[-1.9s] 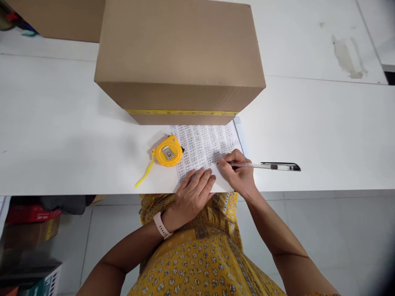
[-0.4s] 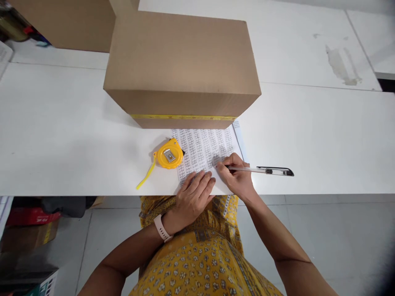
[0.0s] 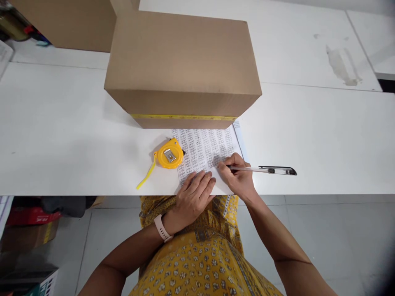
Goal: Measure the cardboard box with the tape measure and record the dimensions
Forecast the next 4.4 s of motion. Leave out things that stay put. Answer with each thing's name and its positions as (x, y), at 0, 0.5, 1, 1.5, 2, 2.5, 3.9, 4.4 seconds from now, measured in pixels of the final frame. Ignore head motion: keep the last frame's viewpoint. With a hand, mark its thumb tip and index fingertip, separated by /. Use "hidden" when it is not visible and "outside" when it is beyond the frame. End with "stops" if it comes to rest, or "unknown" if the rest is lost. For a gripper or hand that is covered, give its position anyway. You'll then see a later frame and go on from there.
yellow tape measure: (170, 155) (170, 155) (170, 155) (173, 154) (204, 185) (8, 20) (52, 42) (47, 45)
black and clear pen: (259, 169) (257, 170) (268, 172) (265, 164) stops
left hand: (215, 193)/(214, 179) (215, 193)/(214, 179) (215, 192)/(215, 179) (183, 161)/(176, 142) (217, 203)/(208, 159) outside/(45, 2) outside/(86, 27) (45, 33)/(80, 34)
right hand: (219, 163)/(228, 169) (218, 163)/(228, 169) (227, 157)/(234, 164) (271, 144)/(262, 131) (233, 172)/(211, 170) (307, 18)/(296, 46) (236, 45)/(232, 67) (235, 52)/(235, 69)

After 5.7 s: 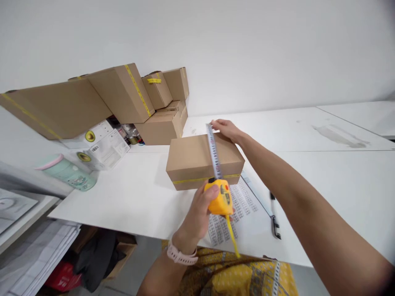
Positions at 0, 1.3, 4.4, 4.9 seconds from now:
yellow tape measure: (220, 197) (194, 209) hidden hidden
cardboard box with yellow tape: (204, 161) (203, 145) (237, 150) (237, 150)
paper pad with handwritten numbers: (236, 210) (236, 210) (227, 212) (229, 210)
left hand: (219, 187)/(224, 187) (194, 207)/(201, 193) unknown
right hand: (210, 122)/(212, 129) (227, 124)/(219, 125) (250, 223)/(247, 211) (257, 233)/(250, 219)

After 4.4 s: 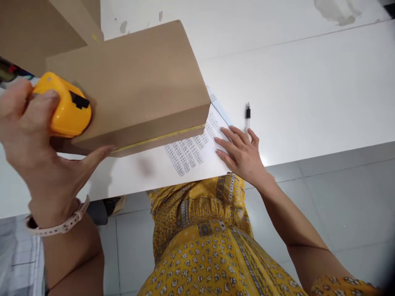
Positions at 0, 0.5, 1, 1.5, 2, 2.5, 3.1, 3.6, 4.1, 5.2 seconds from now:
black and clear pen: (248, 122) (248, 122) (261, 131) (289, 142) (272, 138) (272, 138) (275, 136) (271, 137) (273, 136) (278, 135)
paper pad with handwritten numbers: (194, 148) (197, 146) (215, 139) stops
right hand: (219, 152)/(215, 141) (224, 159)/(219, 148) (261, 145)/(260, 134) (287, 134)/(280, 122) (273, 123)/(247, 129) (233, 134)/(239, 137) (233, 134)/(242, 142) (232, 137)/(240, 143) (233, 135)/(242, 142) (238, 133)/(242, 137)

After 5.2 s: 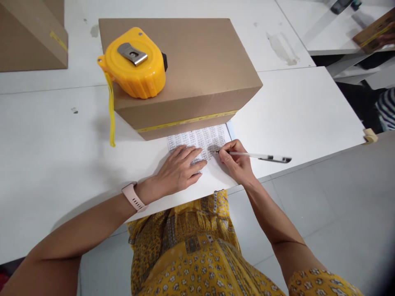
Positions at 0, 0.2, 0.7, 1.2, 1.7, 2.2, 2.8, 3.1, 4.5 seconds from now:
yellow tape measure: (135, 63) (135, 63) (135, 63) (135, 63) (135, 63) (135, 63) (135, 63) (135, 63) (139, 75)
black and clear pen: (253, 155) hidden (267, 164) (266, 161) (260, 160) (261, 160) (263, 159) (263, 159) hidden
left hand: (201, 171)/(205, 163) (200, 172)/(205, 163) (201, 171)/(204, 163) (201, 171)/(205, 163) (200, 171)/(205, 163) (200, 172)/(205, 162) (200, 172)/(205, 162) (200, 171)/(205, 163) (155, 92)/(109, 19)
right hand: (219, 152)/(223, 154) (217, 155)/(221, 153) (217, 153)/(223, 158) (216, 154)/(223, 159) (216, 153)/(223, 158) (217, 153)/(224, 158) (219, 153)/(226, 158) (219, 152)/(225, 158) (252, 137)/(246, 126)

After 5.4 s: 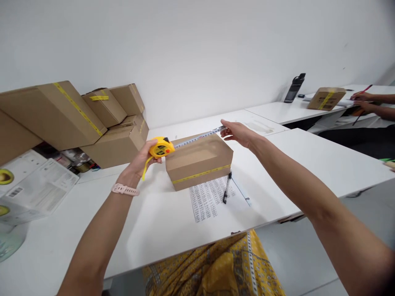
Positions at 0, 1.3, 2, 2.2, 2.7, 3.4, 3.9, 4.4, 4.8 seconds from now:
yellow tape measure: (161, 148) (208, 214) (224, 188) (221, 190) (170, 193) (206, 204) (217, 208) (216, 210) (179, 215)
cardboard box with yellow tape: (199, 161) (199, 161) (199, 161) (199, 161) (197, 158) (195, 147) (195, 148) (195, 147) (195, 153)
left hand: (161, 141)/(168, 143) (196, 205)/(201, 190) (227, 176)/(223, 178) (224, 185)/(218, 183) (176, 189)/(169, 181) (214, 207)/(207, 190) (227, 211)/(217, 197) (226, 219)/(215, 199) (190, 219)/(177, 194)
right hand: (218, 122)/(222, 132) (201, 124)/(207, 131) unknown

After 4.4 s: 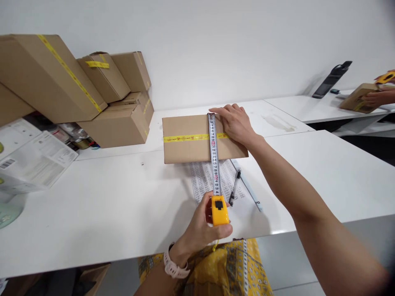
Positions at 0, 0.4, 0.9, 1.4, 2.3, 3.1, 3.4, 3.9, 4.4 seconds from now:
yellow tape measure: (219, 212) (178, 215) (199, 256) (212, 257) (192, 154) (191, 146) stops
black and clear pen: (235, 187) (235, 187) (235, 187) (235, 187) (242, 186) (270, 195) (265, 196) (260, 196) (265, 196)
cardboard box with yellow tape: (204, 138) (203, 145) (197, 149) stops
left hand: (233, 230)/(221, 202) (193, 229)/(178, 193) (204, 288)/(203, 228) (216, 292)/(210, 229) (204, 171)/(202, 148) (235, 235)/(243, 214) (235, 231)/(242, 213) stops
right hand: (221, 113)/(210, 112) (216, 125)/(217, 122) (262, 164)/(250, 149) (248, 224)/(231, 216) (242, 193)/(240, 189) (292, 198)/(276, 194) (274, 185)/(259, 196) (238, 190)/(240, 192) (240, 193)/(247, 201)

